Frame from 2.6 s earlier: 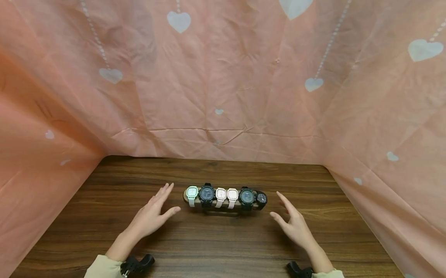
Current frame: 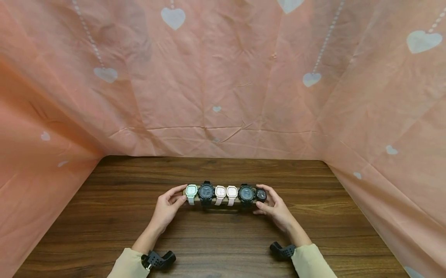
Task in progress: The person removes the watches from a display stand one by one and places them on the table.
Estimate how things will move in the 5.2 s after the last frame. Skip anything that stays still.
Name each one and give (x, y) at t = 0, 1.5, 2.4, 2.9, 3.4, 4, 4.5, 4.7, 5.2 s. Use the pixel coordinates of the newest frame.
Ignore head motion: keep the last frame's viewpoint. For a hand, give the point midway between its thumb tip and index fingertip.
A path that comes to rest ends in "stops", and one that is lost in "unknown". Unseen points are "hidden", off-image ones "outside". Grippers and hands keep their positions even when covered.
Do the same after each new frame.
small black square-faced watch: (261, 195) (270, 201) (266, 213) (258, 221) (250, 226) (244, 231) (244, 234) stops
right hand: (261, 195) (270, 201) (268, 214) (260, 221) (252, 226) (245, 232) (244, 235) (245, 237) (249, 230)

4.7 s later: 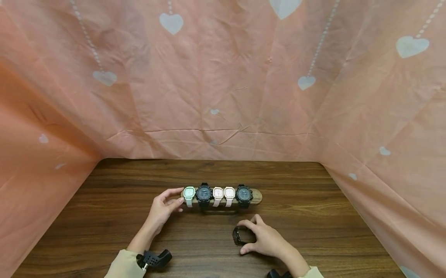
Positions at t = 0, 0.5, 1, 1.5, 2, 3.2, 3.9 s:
right hand: (242, 238) (247, 231) (259, 216) (267, 206) (258, 199) (243, 195) (246, 196)

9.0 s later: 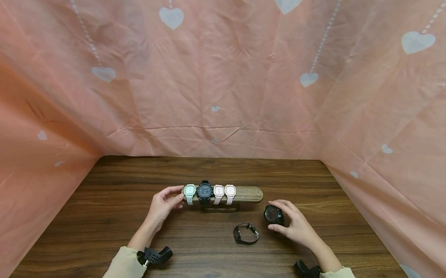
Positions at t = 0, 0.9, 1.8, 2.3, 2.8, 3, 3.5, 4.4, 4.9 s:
large black round digital watch: (273, 215) (273, 225) (273, 230) stops
right hand: (273, 214) (271, 225) (271, 229) (270, 229) (270, 225) (270, 222) (270, 215) (266, 207) (263, 201)

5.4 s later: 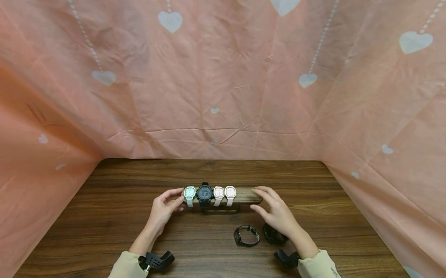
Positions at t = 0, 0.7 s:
right hand: (256, 199) (246, 195)

